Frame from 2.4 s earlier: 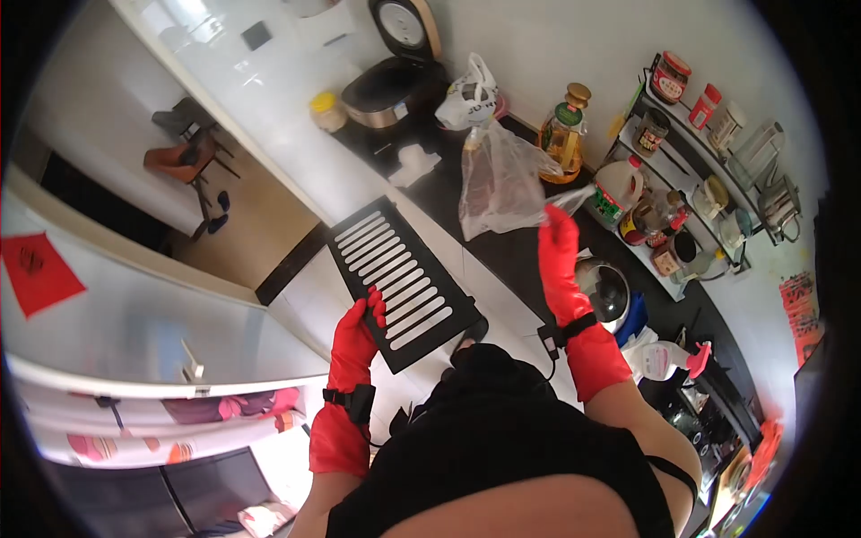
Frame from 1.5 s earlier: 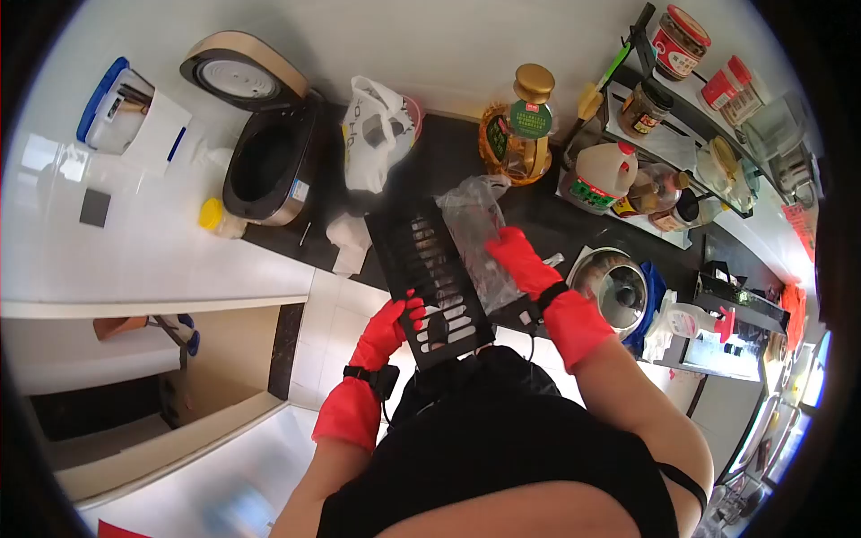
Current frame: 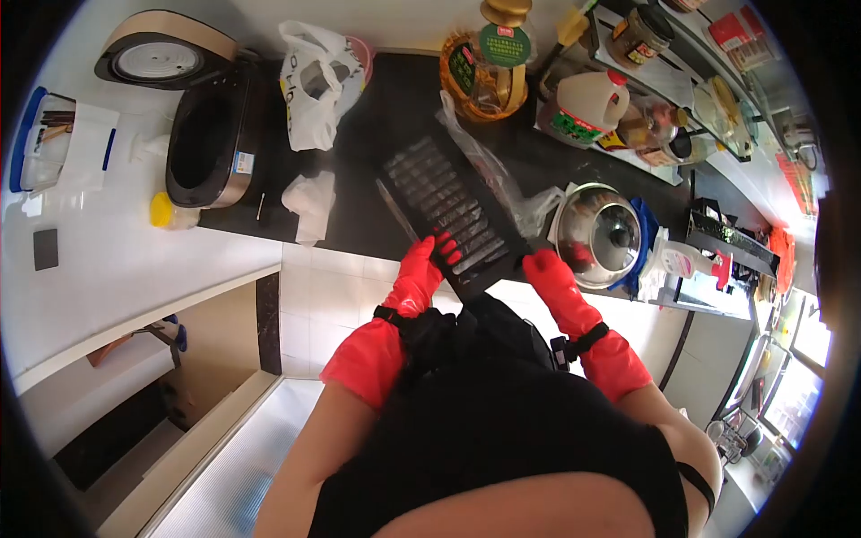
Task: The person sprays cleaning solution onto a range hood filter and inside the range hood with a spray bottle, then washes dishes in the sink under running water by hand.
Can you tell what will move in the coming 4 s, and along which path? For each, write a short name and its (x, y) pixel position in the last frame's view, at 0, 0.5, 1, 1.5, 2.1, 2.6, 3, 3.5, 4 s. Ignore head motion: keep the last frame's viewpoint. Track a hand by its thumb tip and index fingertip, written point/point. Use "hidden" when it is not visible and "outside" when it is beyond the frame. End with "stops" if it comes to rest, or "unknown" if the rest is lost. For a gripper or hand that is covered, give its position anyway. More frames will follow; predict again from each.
black slotted range hood filter: (448, 206) (448, 209) (441, 206) (440, 197) (445, 193) (459, 194) (455, 219) stops
clear plastic bag: (492, 182) (492, 182) (492, 182) (492, 182) (492, 182) (491, 157) (470, 169) stops
left hand: (429, 237)/(436, 230) (435, 247)/(443, 243) (444, 267)/(447, 281) (384, 190)/(376, 180) (374, 193)/(373, 197) (400, 202)/(398, 207) (374, 236)/(374, 243) (365, 242)/(363, 238) (368, 245)/(364, 233)
right hand: (529, 261)/(536, 262) (507, 269)/(504, 270) (507, 258)/(502, 262) (447, 279)/(461, 265) (459, 271)/(471, 260) (478, 267)/(495, 262) (492, 278)/(508, 274) (526, 259)/(543, 253) (520, 252)/(546, 246)

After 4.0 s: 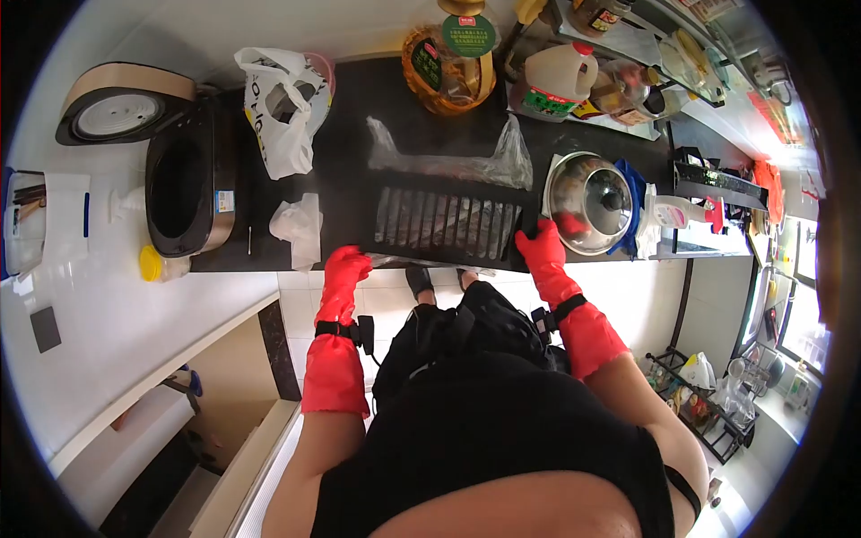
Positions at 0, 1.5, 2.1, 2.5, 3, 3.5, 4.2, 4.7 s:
white spray bottle with pink trigger: (677, 211) (677, 211) (677, 211) (677, 211) (677, 211) (677, 211) (677, 211) (694, 234)
left hand: (365, 258)/(358, 247) (359, 259)/(352, 250) (468, 271)/(479, 252) (463, 265)/(467, 257) (467, 266)/(471, 259) (384, 275)/(389, 282) (353, 272)/(364, 266) (404, 307)/(404, 293)
right hand: (516, 235)/(540, 224) (531, 176)/(535, 174) (483, 273)/(485, 267) (497, 268)/(487, 271) (508, 272)/(500, 271) (494, 282)/(489, 279) (685, 220)/(697, 228) (705, 214)/(711, 203)

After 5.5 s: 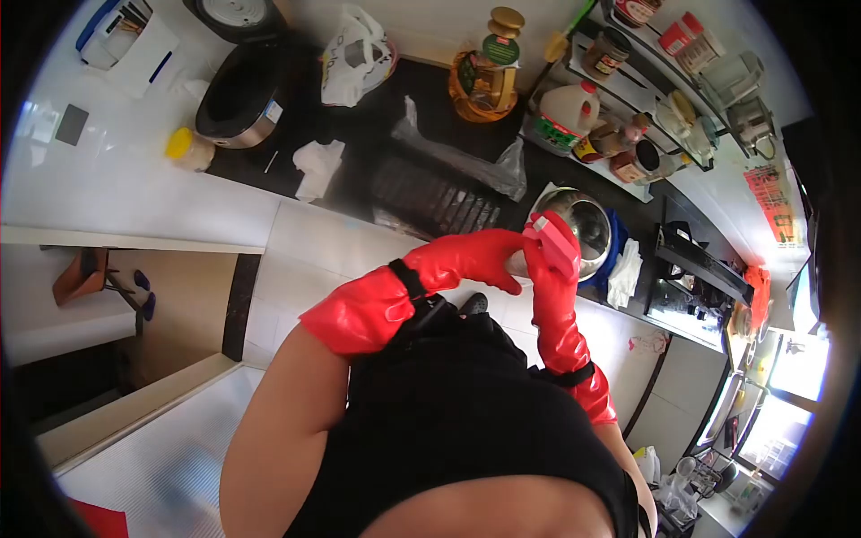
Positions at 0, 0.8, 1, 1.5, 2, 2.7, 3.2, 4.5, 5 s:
white spray bottle with pink trigger: (534, 256) (484, 283) (491, 289) (495, 276) (511, 293) (491, 306) (453, 279) (411, 224) (436, 204)
left hand: (518, 293)/(532, 268) (346, 194)/(347, 173) (341, 198)/(343, 178) (354, 200)/(357, 181) (362, 203)/(365, 185) (374, 233)/(374, 214) (335, 235)/(333, 219) (346, 178)/(353, 175) (348, 180)/(354, 175)
right hand: (525, 247)/(542, 218) (467, 250)/(469, 234) (475, 252)/(481, 237) (482, 240)/(487, 215) (506, 254)/(514, 234) (474, 280)/(478, 270) (427, 251)/(433, 242) (375, 187)/(386, 180) (404, 162)/(414, 157)

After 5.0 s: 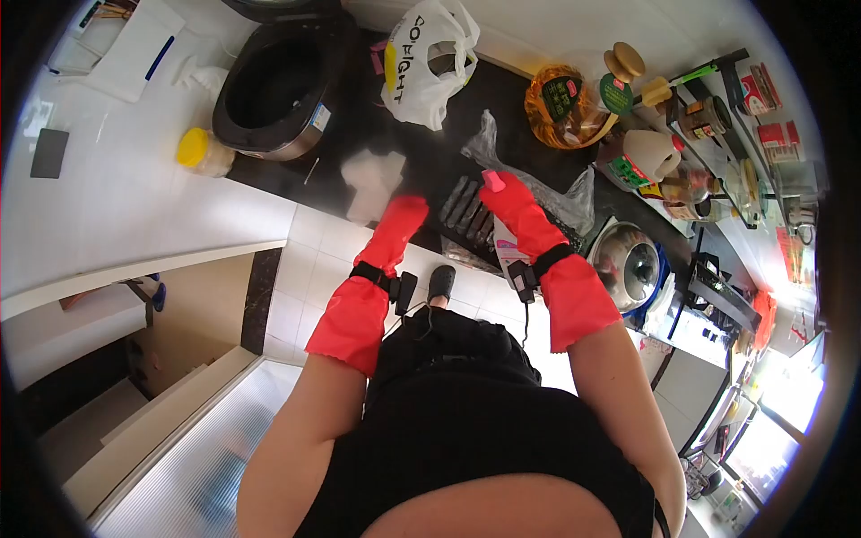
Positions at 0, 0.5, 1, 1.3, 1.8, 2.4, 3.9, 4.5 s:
white spray bottle with pink trigger: (504, 234) (544, 285) (558, 349) (560, 349) (590, 383) (636, 428) (689, 326) (689, 326)
left hand: (418, 209)/(421, 200) (421, 204)/(422, 197) (426, 201)/(423, 197) (429, 201)/(420, 190) (513, 226)/(513, 213) (648, 370)/(653, 362) (699, 309)/(694, 299) (691, 354)/(687, 347)
right hand: (483, 193)/(489, 184) (530, 255)/(534, 239) (564, 320)/(576, 304) (572, 331)/(586, 316) (613, 382)/(626, 371) (658, 430)/(668, 426) (781, 342)/(784, 335) (786, 349)/(786, 345)

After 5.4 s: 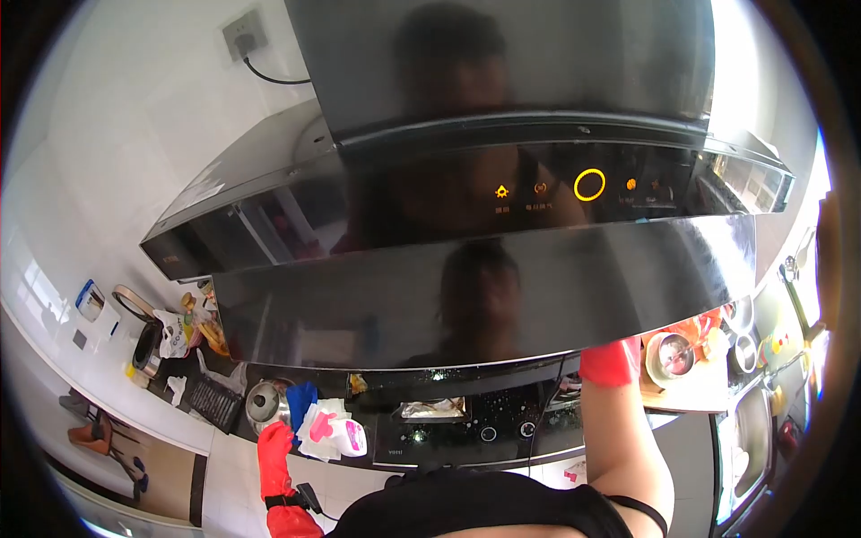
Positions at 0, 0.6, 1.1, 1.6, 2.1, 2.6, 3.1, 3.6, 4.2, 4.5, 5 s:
white spray bottle with pink trigger: (343, 434) (343, 434) (348, 433) (367, 447) (323, 451) (323, 451) (323, 451) (296, 443) (357, 448) (202, 417) (136, 389)
black slotted range hood filter: hidden hidden (512, 415) (458, 445) (417, 426) (284, 448) (201, 464) (203, 440) (182, 412) (174, 398) (174, 397)
left hand: (283, 428)/(280, 423) (279, 456)/(278, 451) (320, 431)/(322, 418) (363, 469)/(353, 436) (345, 452)/(368, 452) (243, 486)/(255, 470) (191, 506)/(191, 490) (181, 473)/(187, 464) (159, 434)/(166, 428) (151, 411)/(159, 406) (154, 399)/(162, 395)
right hand: (568, 273)/(572, 267) (549, 316)/(552, 305) (506, 425)/(510, 414) (440, 466)/(445, 456) (400, 422)/(398, 412) (296, 460)/(300, 431) (373, 447)/(377, 444) (349, 431)/(353, 425) (401, 435)/(411, 429) (217, 406)/(226, 404) (168, 394)/(167, 383)

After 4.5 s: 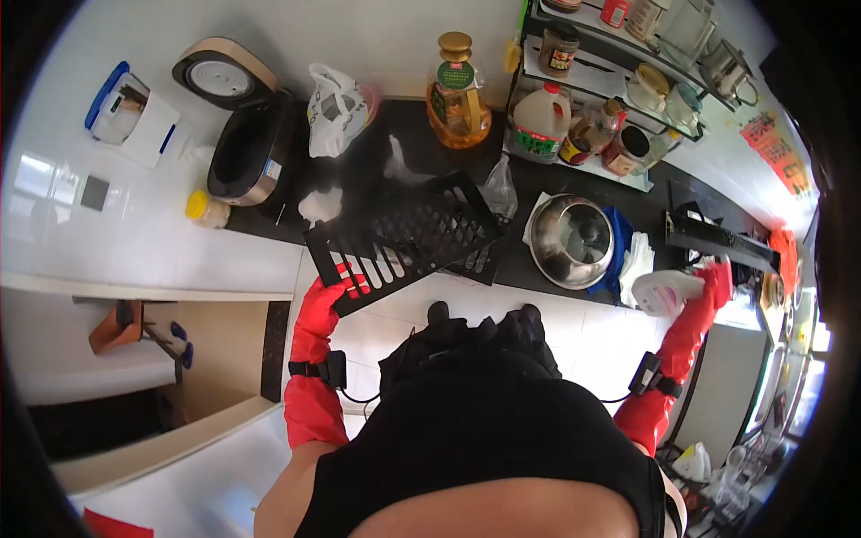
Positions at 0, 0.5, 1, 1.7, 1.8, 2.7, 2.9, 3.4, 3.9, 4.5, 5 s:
white spray bottle with pink trigger: (669, 291) (516, 272) (335, 217) (329, 195) (354, 200) (413, 206) (448, 221) (432, 223) (438, 245) (410, 235) (316, 224)
black slotted range hood filter: (406, 241) (401, 240) (396, 225) (396, 212) (396, 213) (402, 199) (401, 198) (411, 194) (414, 192) (424, 197) (427, 205)
left hand: (340, 285)/(348, 265) (333, 253)/(347, 239) (345, 237)/(361, 226) (345, 226)/(357, 214) (339, 227)/(352, 215) (345, 213)/(357, 204) (340, 210)/(354, 201) (350, 200)/(362, 193) (351, 198)/(358, 186) (352, 207)/(351, 200) (355, 223)/(356, 209)
right hand: (709, 271)/(709, 266) (555, 251)/(571, 227) (405, 234)/(398, 205) (383, 211)/(393, 202) (403, 216)/(407, 202) (446, 201)/(445, 179) (473, 205)/(474, 183) (474, 226)/(478, 200) (464, 232)/(477, 215) (450, 243)/(449, 220) (366, 220)/(383, 235)

